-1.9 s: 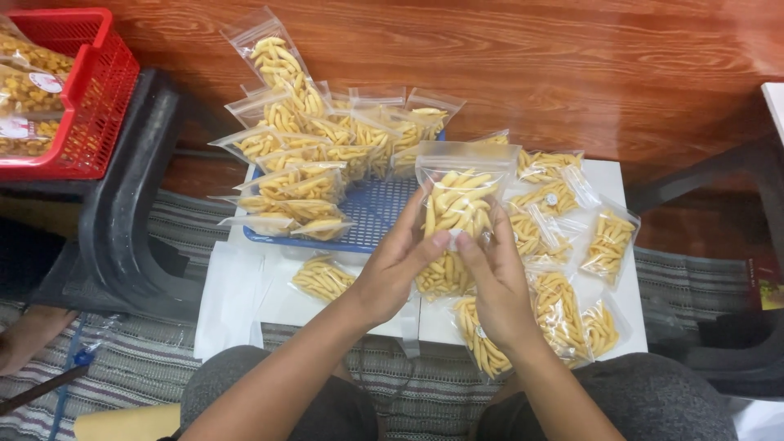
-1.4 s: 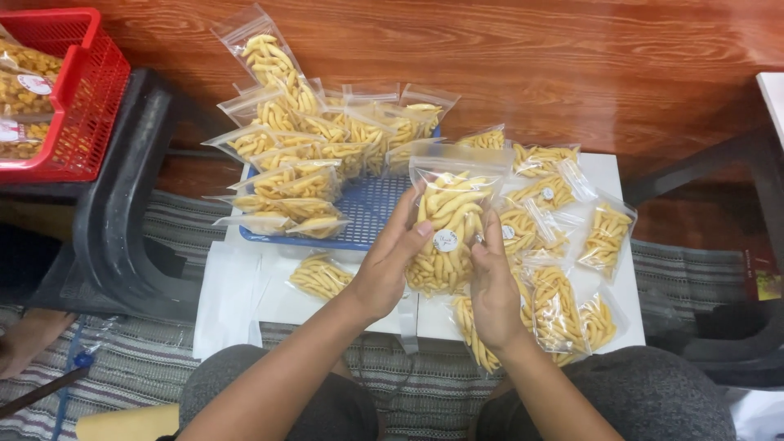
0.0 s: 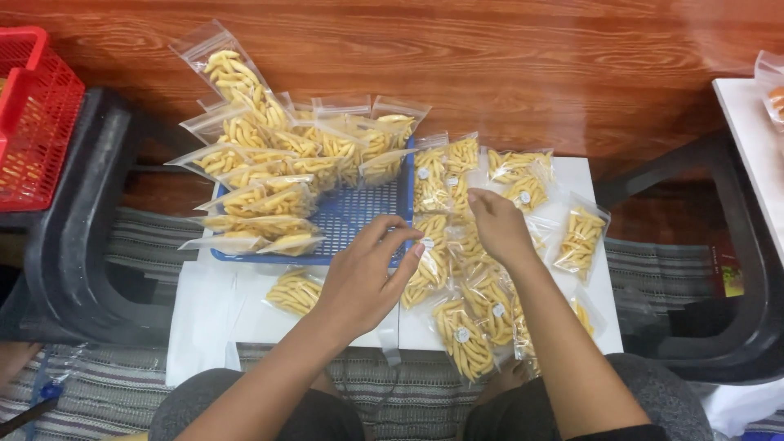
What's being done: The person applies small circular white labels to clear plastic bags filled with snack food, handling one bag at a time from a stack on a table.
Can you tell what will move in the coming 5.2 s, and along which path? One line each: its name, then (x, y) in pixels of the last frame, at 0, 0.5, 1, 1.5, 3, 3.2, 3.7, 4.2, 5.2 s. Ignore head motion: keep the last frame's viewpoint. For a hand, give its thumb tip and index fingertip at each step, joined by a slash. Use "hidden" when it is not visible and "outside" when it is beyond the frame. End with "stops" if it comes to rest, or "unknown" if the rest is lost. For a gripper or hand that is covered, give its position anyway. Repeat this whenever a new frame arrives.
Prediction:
clear zip bag of yellow snack sticks: (579, 239) (588, 226) (558, 220) (551, 175) (436, 253) (436, 254) (442, 265) (450, 288) (413, 273)
left hand: (419, 246)/(418, 237) (446, 268)/(444, 260) (440, 276)/(441, 270) (452, 264)/(451, 242) (438, 267)/(443, 254) (449, 283)/(453, 265) (417, 265)/(417, 294) (441, 280)/(429, 215) (436, 272)/(432, 243)
right hand: (471, 196)/(469, 192) (561, 252)/(574, 227) (537, 248)/(575, 208) (552, 222)/(571, 168) (469, 272)/(441, 254) (472, 272)/(446, 252) (485, 284)/(455, 260) (452, 304)/(451, 315) (462, 278)/(431, 277)

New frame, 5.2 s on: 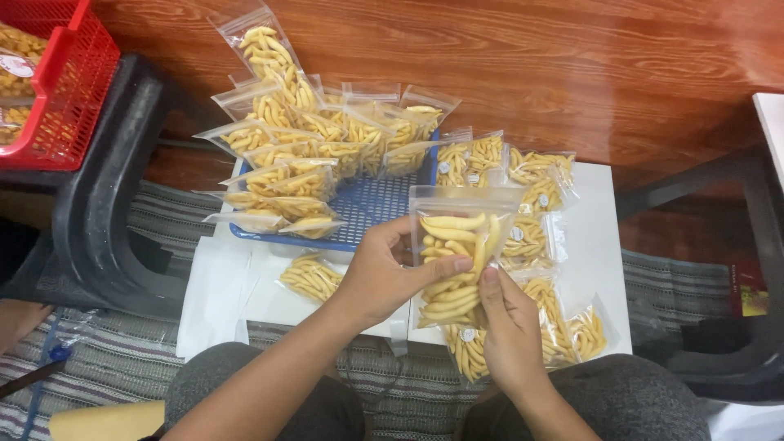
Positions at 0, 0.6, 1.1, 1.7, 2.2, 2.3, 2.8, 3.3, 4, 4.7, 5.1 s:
clear zip bag of yellow snack sticks: (456, 258) (447, 251) (441, 249) (483, 266) (452, 286) (442, 289) (436, 301) (437, 302) (445, 282) (440, 294) (459, 278)
left hand: (466, 263)/(461, 236) (444, 231)/(399, 258) (440, 218)/(385, 247) (463, 259)/(466, 253) (450, 235)/(453, 242) (450, 233)/(446, 246) (457, 250)/(456, 257) (458, 243)/(463, 256) (435, 227)/(443, 228) (446, 235)/(451, 248) (434, 225)/(446, 226)
right hand: (487, 274)/(454, 271) (447, 297)/(473, 266) (494, 269)/(473, 240) (494, 261)/(482, 241) (447, 283)/(448, 260) (464, 273)/(468, 245) (474, 271)/(463, 267) (494, 261)/(471, 254) (462, 274)/(445, 264) (423, 313)/(429, 291) (447, 288)/(453, 264)

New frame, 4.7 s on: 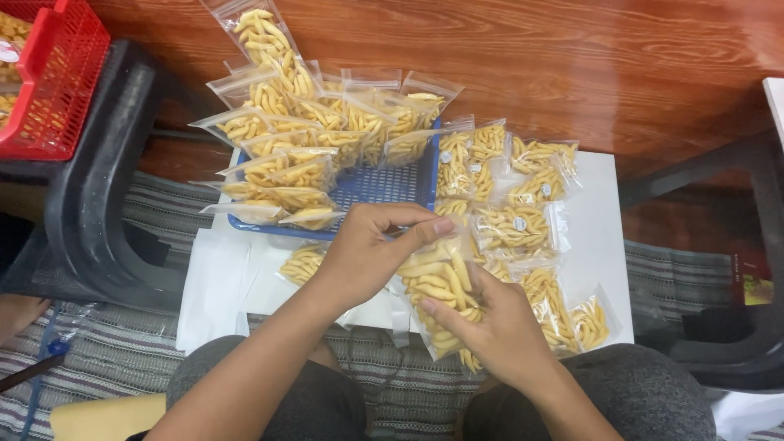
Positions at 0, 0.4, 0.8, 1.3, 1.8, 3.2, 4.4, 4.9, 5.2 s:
clear zip bag of yellow snack sticks: (442, 284) (462, 268) (511, 245) (511, 235) (496, 227) (443, 211) (474, 230) (490, 232) (504, 225)
left hand: (449, 224)/(453, 237) (436, 214)/(448, 214) (474, 252)/(481, 251) (469, 241)/(464, 254) (448, 223)/(444, 234) (400, 181)/(402, 156) (444, 234)/(434, 237) (460, 242)/(459, 236) (473, 269)/(481, 240)
right hand: (425, 304)/(431, 282) (449, 279)/(454, 254) (506, 250)/(509, 239) (503, 248)/(502, 236) (464, 261)/(473, 260) (485, 252)/(477, 235) (450, 271)/(460, 234) (494, 253)/(471, 230) (531, 252)/(500, 229)

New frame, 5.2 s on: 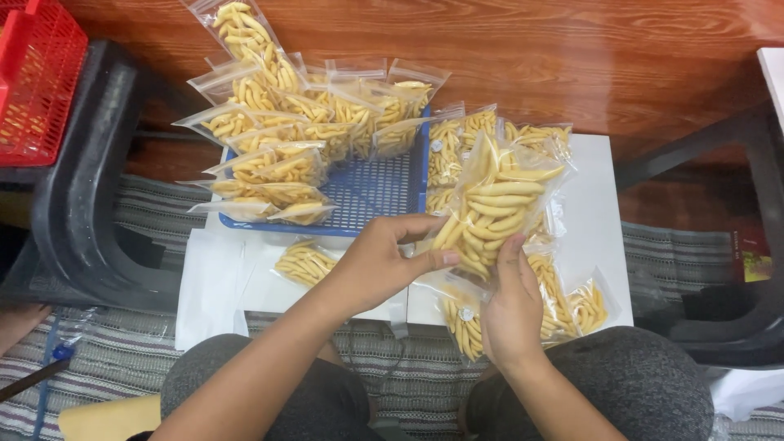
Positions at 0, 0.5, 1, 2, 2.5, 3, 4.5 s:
clear zip bag of yellow snack sticks: (492, 211) (447, 224) (422, 228) (436, 213) (440, 207) (427, 209) (450, 213)
left hand: (460, 257)/(469, 228) (401, 222)/(390, 171) (407, 188)/(415, 176) (455, 236)/(446, 210) (446, 218)/(450, 216) (437, 204)/(437, 231) (426, 205)/(450, 217)
right hand: (519, 237)/(490, 216) (467, 243)/(474, 234) (422, 278)/(432, 234) (474, 249)/(437, 248) (453, 256)/(443, 255) (457, 249)/(456, 230) (450, 243)/(450, 217)

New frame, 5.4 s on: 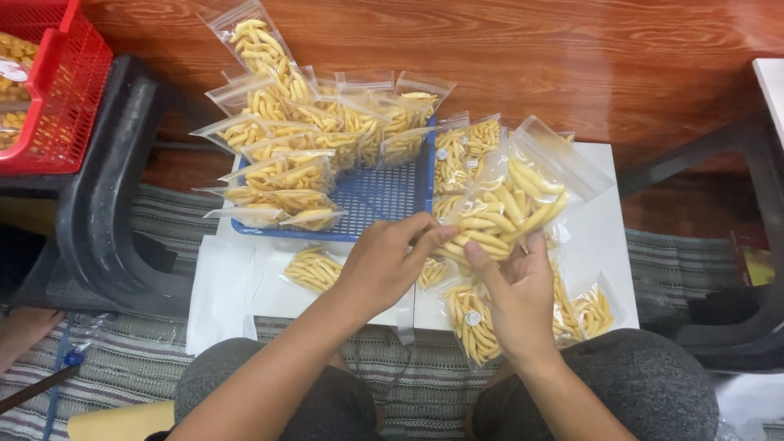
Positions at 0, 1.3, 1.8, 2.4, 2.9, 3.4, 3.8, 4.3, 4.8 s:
clear zip bag of yellow snack sticks: (512, 203) (503, 196) (503, 214) (463, 207) (463, 218) (449, 234) (407, 173) (385, 176) (407, 187)
white label backing strip: (405, 316) (405, 316) (405, 316) (405, 316) (405, 316) (405, 316) (405, 316) (389, 287) (395, 284)
left hand: (447, 224)/(444, 246) (448, 258)/(428, 256) (426, 213)/(427, 223) (429, 210)/(424, 192) (427, 237)/(410, 219) (426, 277)/(427, 196) (424, 224)/(417, 200) (414, 192)/(370, 112) (394, 227)/(412, 228)
right hand: (469, 248)/(511, 197) (456, 256)/(481, 217) (481, 239)/(480, 235) (494, 240)/(486, 237) (514, 229)/(505, 221) (497, 233)/(494, 222) (440, 266)/(436, 249) (399, 299)/(412, 280) (408, 279)/(416, 270)

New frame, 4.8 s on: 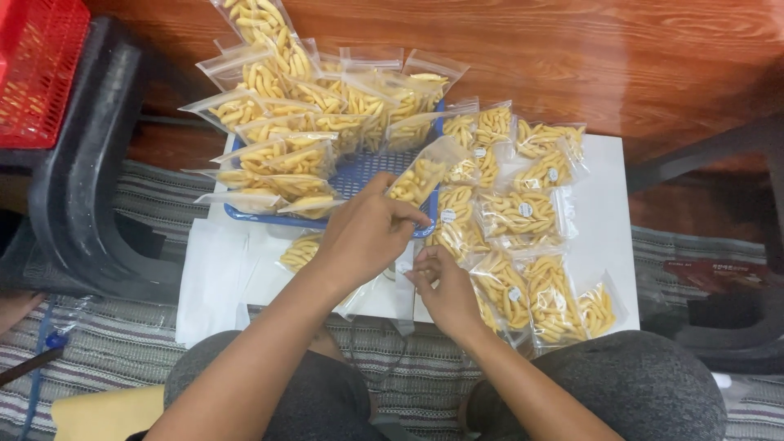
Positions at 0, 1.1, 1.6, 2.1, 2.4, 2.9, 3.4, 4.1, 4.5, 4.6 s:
clear zip bag of yellow snack sticks: (419, 178) (440, 195) (442, 195) (408, 178) (411, 181) (434, 172) (462, 247) (453, 247) (486, 210) (531, 198)
white label backing strip: (404, 282) (422, 277) (420, 280) (422, 284) (422, 324) stops
small round white label: hidden hidden hidden (443, 221) (449, 218) (529, 215) (548, 179) (549, 174) (568, 178) (614, 179)
left hand: (403, 220)/(422, 222) (423, 248)/(432, 240) (426, 251)/(434, 244) (433, 225)/(438, 209) (438, 221)/(440, 210) (446, 212)/(457, 184) (465, 213)/(476, 219) (435, 199)/(462, 211) (455, 214)/(465, 183) (476, 242)/(485, 228)
right hand: (412, 272)/(420, 263) (446, 246)/(454, 238) (445, 245)/(447, 237) (434, 257)/(429, 249) (473, 227)/(465, 207) (520, 221)/(507, 215) (511, 223)/(544, 185) (493, 236)/(542, 185) (494, 234)/(565, 192) (543, 218)/(608, 185)

